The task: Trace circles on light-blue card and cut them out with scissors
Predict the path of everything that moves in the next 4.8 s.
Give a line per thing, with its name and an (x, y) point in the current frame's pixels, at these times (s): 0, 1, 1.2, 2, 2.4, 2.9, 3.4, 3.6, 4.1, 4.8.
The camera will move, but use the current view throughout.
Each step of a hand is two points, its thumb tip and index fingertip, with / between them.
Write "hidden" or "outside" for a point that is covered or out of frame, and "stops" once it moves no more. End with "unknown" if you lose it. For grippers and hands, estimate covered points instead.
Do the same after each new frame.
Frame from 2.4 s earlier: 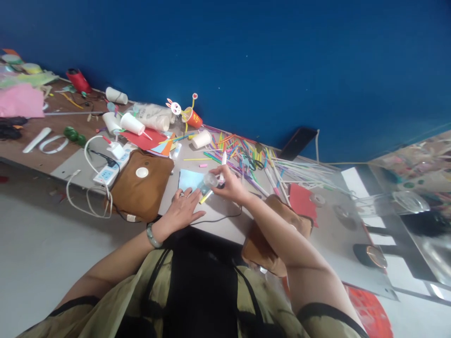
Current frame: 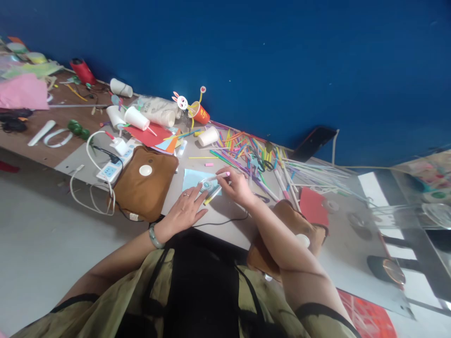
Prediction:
white marker with pink end: (219, 176) (216, 181) (216, 179) (212, 179) (207, 179) (210, 170) (205, 179) (206, 174) (219, 169) (214, 165)
right hand: (218, 176)/(215, 175) (214, 181)/(214, 183) (215, 176)/(215, 181) (210, 179)/(209, 182) (206, 178)/(206, 179) (208, 170)/(210, 176) (205, 179)/(205, 179) (206, 175)/(205, 177) (219, 170)/(215, 170) (207, 193)/(206, 179)

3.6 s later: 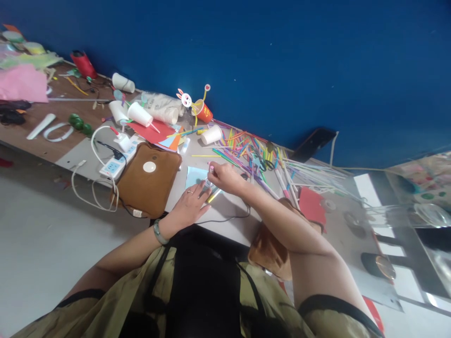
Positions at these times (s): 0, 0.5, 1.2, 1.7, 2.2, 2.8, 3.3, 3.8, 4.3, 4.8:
small clear plastic jar: (209, 184) (209, 184) (210, 182) (218, 180) (216, 179) (214, 181) stops
white marker with pink end: (210, 172) (224, 167) (217, 164) (231, 159) (226, 159) (223, 161) stops
right hand: (210, 172)/(209, 175) (224, 168)/(219, 168) (210, 190)/(209, 177) (220, 186)/(222, 175) (219, 187)/(217, 175) (218, 189)/(214, 177) (217, 189)/(214, 177) (217, 190)/(214, 178) (225, 186)/(218, 175) (220, 187)/(217, 177)

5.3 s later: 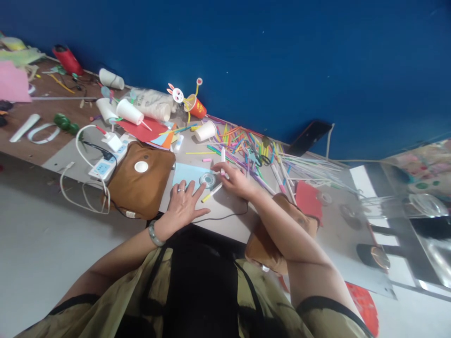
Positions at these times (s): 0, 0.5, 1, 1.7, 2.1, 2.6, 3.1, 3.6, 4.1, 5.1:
white marker with pink end: (223, 159) (227, 166) (223, 175) (220, 178) (219, 178) (219, 178) (219, 176) (218, 180) (213, 178) (222, 170)
left hand: (207, 208)/(204, 183) (208, 207)/(204, 182) (210, 188)/(204, 173) stops
right hand: (218, 175)/(212, 168) (222, 165)/(220, 164) (221, 174)/(222, 176) (217, 178)/(219, 180) (216, 178)/(217, 180) (214, 178)/(216, 179) (215, 176)/(217, 179) (214, 179)/(215, 180) (210, 178)/(211, 179) (215, 171)/(219, 174)

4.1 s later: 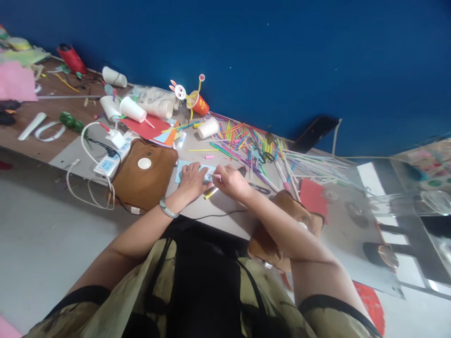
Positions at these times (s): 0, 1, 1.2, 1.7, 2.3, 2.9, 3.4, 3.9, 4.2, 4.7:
small clear plastic jar: (209, 175) (211, 175) (210, 176) (205, 173) (193, 160) (191, 158) (192, 158) (200, 167) stops
white marker with pink end: (216, 176) (225, 167) (229, 168) (251, 163) (249, 162) (246, 166) (242, 167) (241, 164) (237, 164) (236, 165)
left hand: (210, 181)/(207, 173) (212, 182)/(208, 170) (212, 182)/(208, 170) (210, 178)/(205, 170) (196, 165)/(190, 152) (194, 164)/(187, 148) (195, 163)/(188, 148) (203, 172)/(200, 159) (203, 173)/(201, 162) (203, 173)/(202, 163)
right hand: (213, 175)/(214, 176) (219, 168)/(222, 171) (222, 166)/(227, 169) (250, 157)/(253, 165) (247, 159)/(245, 159) (242, 164)/(238, 162) (237, 165)/(234, 163) (233, 168)/(230, 166) (230, 171)/(227, 167) (230, 173)/(226, 168)

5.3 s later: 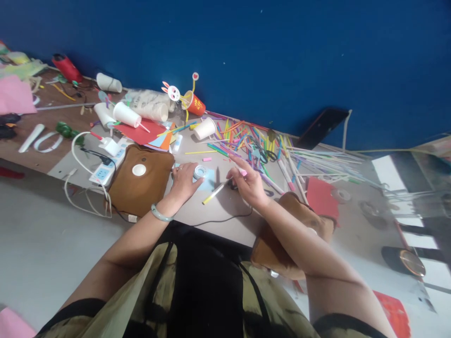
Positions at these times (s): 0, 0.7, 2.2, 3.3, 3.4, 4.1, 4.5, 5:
small clear plastic jar: (199, 174) (200, 172) (210, 173) stops
white marker with pink end: (237, 167) (213, 163) (233, 163) (227, 171) (226, 171) stops
left hand: (201, 177)/(200, 167) (203, 177)/(200, 166) (210, 178)/(210, 161) (211, 179)/(211, 169) stops
right hand: (233, 168)/(226, 157) (211, 163)/(210, 163) (229, 162)/(228, 163) (224, 170)/(222, 170) (223, 171)/(221, 171) stops

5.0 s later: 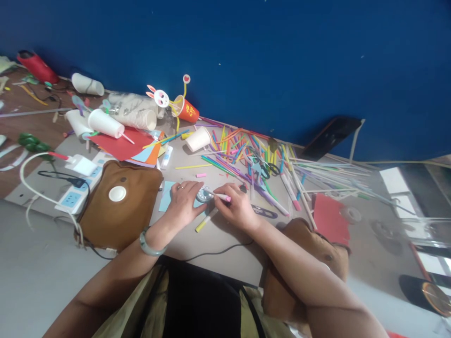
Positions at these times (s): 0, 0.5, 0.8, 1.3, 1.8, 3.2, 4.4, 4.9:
white marker with pink end: (219, 196) (220, 195) (219, 196) (225, 196) (222, 197) (217, 197) (215, 200) (210, 199)

